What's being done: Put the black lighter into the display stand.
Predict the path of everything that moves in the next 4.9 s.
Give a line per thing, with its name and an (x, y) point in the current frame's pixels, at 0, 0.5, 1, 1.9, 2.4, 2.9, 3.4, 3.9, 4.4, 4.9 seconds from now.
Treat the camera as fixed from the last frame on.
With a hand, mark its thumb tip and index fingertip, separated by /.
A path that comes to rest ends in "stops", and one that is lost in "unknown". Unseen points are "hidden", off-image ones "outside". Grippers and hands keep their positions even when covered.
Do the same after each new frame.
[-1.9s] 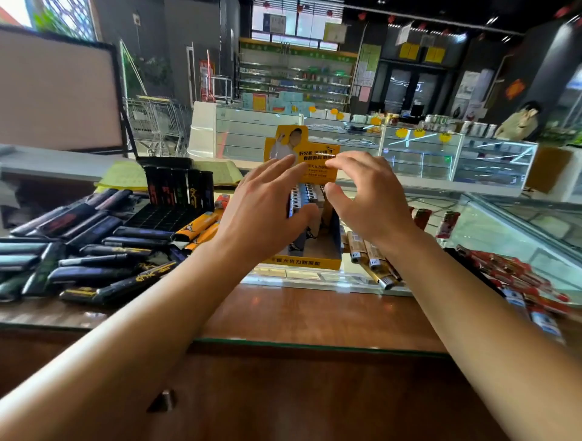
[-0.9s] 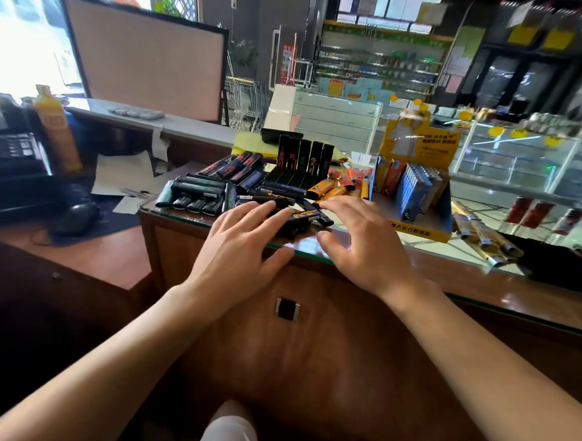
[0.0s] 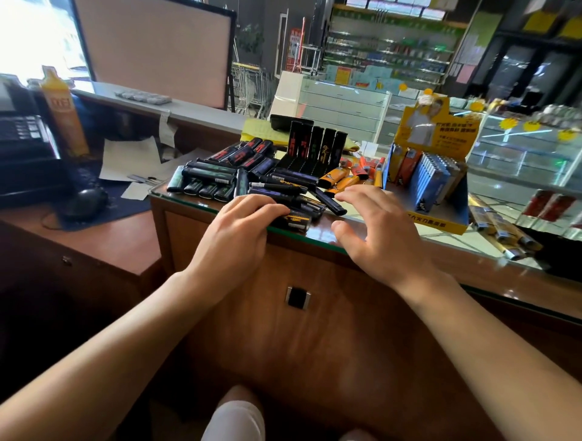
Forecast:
black lighter with blue print: hidden hidden hidden (334, 184) (365, 178) (361, 173) (364, 137) (339, 145) (335, 150) (334, 152)
black lighter with gold print: hidden hidden (298, 231) (323, 187) (323, 181) (323, 182) (301, 162) (302, 155) (290, 154) (291, 155)
black lighter with gold print: hidden hidden (297, 239) (314, 176) (316, 170) (316, 170) (293, 146) (287, 149) (277, 147) (278, 149)
left hand: (260, 218)/(282, 204) (301, 248)/(293, 196) (300, 247)/(302, 212) (338, 194)/(331, 201) (339, 195)/(342, 194) (341, 196)/(340, 195) (297, 150)/(296, 163) (304, 163)/(307, 155) (293, 158)/(297, 154) (293, 160)/(297, 155)
right hand: (337, 221)/(336, 197) (332, 227)/(331, 197) (331, 243)/(330, 208) (354, 191)/(350, 172) (390, 166)/(388, 156) (371, 164)/(389, 156) (373, 128)/(385, 117) (346, 136)/(350, 127) (347, 145)/(345, 134) (344, 156)/(345, 126)

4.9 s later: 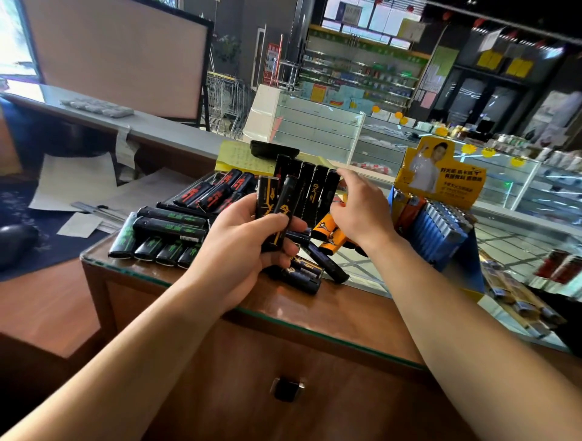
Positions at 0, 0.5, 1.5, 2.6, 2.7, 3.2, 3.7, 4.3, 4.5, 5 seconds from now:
black lighter with gold print: (282, 210) (286, 207) (323, 176) (322, 191) (321, 193) (328, 190) hidden hidden hidden hidden
black lighter with gold print: (266, 202) (267, 202) (262, 201) (264, 200) (266, 200) (274, 204) (282, 203) (283, 197) (296, 202) (334, 177)
left hand: (285, 217)/(290, 211) (288, 213)/(294, 211) (274, 207)/(286, 204) (276, 210)/(287, 206) (279, 218)/(289, 207) (277, 220)/(295, 206) (290, 213)/(290, 205) (280, 201)/(294, 183) (279, 205)/(286, 197) (299, 209)/(292, 175)
right hand: (339, 200)/(340, 164) (332, 167)/(325, 155) (338, 174)/(336, 163) (322, 182)/(323, 169) (320, 188)/(322, 167) (328, 185)/(328, 162) (307, 188)/(304, 180) (306, 201)/(299, 162) (309, 193)/(303, 167) (351, 160)/(348, 150)

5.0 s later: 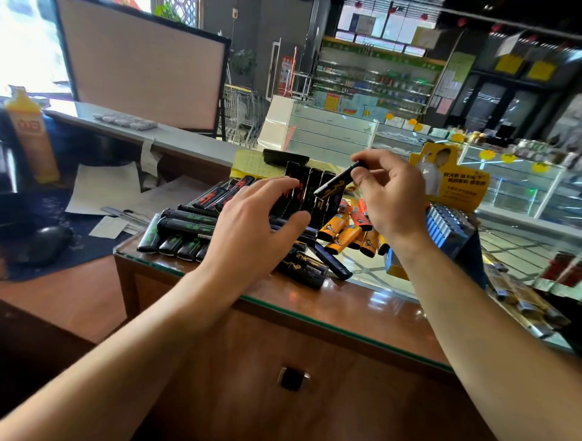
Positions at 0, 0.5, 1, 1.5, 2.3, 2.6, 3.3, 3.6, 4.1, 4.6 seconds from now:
black lighter with gold print: (338, 181) (332, 194) (328, 197) (328, 197) hidden hidden hidden hidden hidden hidden
black lighter with gold character: (301, 274) (301, 274) (301, 274) (301, 274) (301, 274) (301, 274) (301, 274) (355, 300) (342, 307) (347, 308)
left hand: (304, 209)/(298, 179) (306, 230)/(295, 190) (305, 230)/(296, 189) (304, 230)/(294, 191) (336, 314)/(320, 253) (368, 322)/(339, 271) (373, 322)/(350, 268) (352, 334)/(346, 286) (327, 329)/(339, 291) (339, 320)/(342, 293)
right hand: (354, 165)/(351, 156) (334, 184)/(331, 174) (328, 195)/(330, 172) (324, 201)/(332, 170) (345, 261)/(344, 221) (363, 277)/(363, 237) (385, 303)/(381, 258) (393, 318)/(387, 270) (389, 320)/(386, 276) (390, 320)/(386, 276)

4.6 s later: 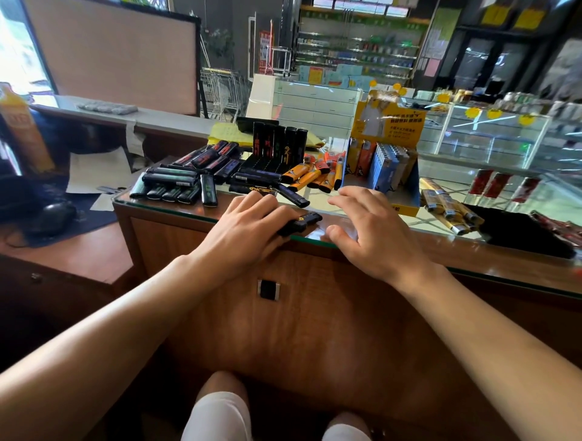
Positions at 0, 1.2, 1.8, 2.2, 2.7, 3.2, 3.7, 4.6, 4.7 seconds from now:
black lighter with gold character: (300, 224) (282, 199) (305, 171) (306, 164) (294, 160) (301, 130) (287, 148) (283, 144) (283, 144)
black lighter with gold character: hidden (271, 130) (261, 178) (260, 172) (258, 164) (247, 177) (251, 161) (256, 156) (256, 154)
black lighter with blue print: hidden (237, 140) (235, 143) (262, 152) (256, 147) (242, 147) (238, 145) stops
left hand: (291, 229)/(293, 211) (254, 137)/(259, 150) (258, 152)/(253, 149) (285, 163)/(278, 159) (277, 167)/(271, 162) (250, 177)/(250, 155) (253, 149)/(252, 147) (256, 168)/(256, 153) (256, 164)/(255, 150)
right hand: (329, 224)/(330, 197) (292, 198)/(284, 197) (318, 161)/(314, 154) (314, 146)/(316, 134) (297, 152)/(292, 127) (308, 118)/(308, 110) (289, 138)/(288, 130) (290, 143)/(289, 122) (286, 128)/(280, 120)

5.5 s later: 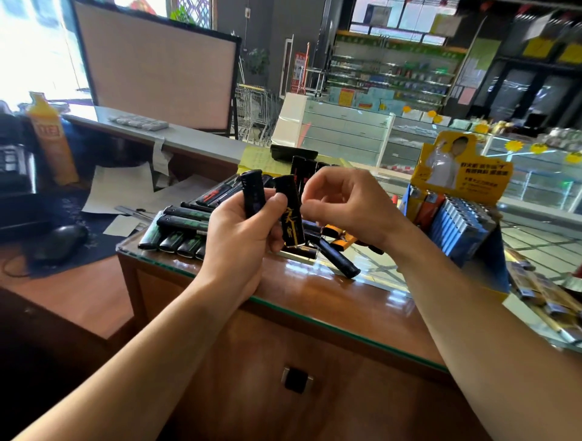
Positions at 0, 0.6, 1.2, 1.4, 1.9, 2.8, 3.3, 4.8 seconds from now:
black lighter with gold character: (289, 211) (316, 190) (340, 187) (334, 191) (325, 201) hidden hidden (330, 198)
black lighter with blue print: (254, 194) (261, 194) (277, 208) (279, 208) (282, 204) (291, 203) (305, 186) (350, 187)
left hand: (281, 196)/(280, 198) (283, 198)/(289, 203) (275, 207)/(280, 202) (281, 214)/(285, 203) (287, 216)/(289, 203) (298, 216)/(301, 204) (295, 213)/(300, 210) (333, 210)/(329, 166)
right hand: (298, 209)/(304, 202) (332, 163)/(332, 167) (346, 174)/(345, 160) (339, 180)/(342, 167) (335, 185)/(329, 170) (305, 188)/(297, 181) (322, 166)/(325, 158) (359, 175)/(357, 166)

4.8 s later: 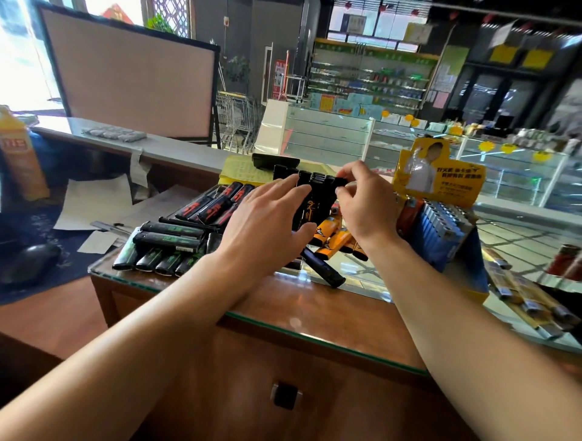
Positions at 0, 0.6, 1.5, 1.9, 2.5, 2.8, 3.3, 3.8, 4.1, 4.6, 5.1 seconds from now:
dark blue lighter: (323, 268) (323, 268) (331, 293) (313, 283) (332, 328) stops
dark blue lighter: hidden hidden hidden (289, 253) (289, 253) (291, 255) (310, 267) (325, 273) (316, 276) (327, 281) (327, 281)
left hand: (315, 219)/(309, 175) (312, 223)/(304, 180) (348, 302)/(340, 275) (317, 278)/(294, 265) (248, 266)/(261, 254) (295, 271)/(291, 224) (306, 273)/(310, 244) (320, 280)/(327, 254) (297, 286)/(292, 241) (307, 334)/(294, 259) (298, 338)/(302, 303)
right hand: (340, 183)/(337, 174) (334, 201)/(332, 173) (361, 268)/(354, 238) (357, 274)/(348, 242) (347, 277)/(338, 243) (343, 282)/(337, 243) (358, 289)/(350, 250) (373, 288)/(366, 249) (362, 294)/(356, 254) (347, 302)/(343, 259) (357, 305)/(352, 261)

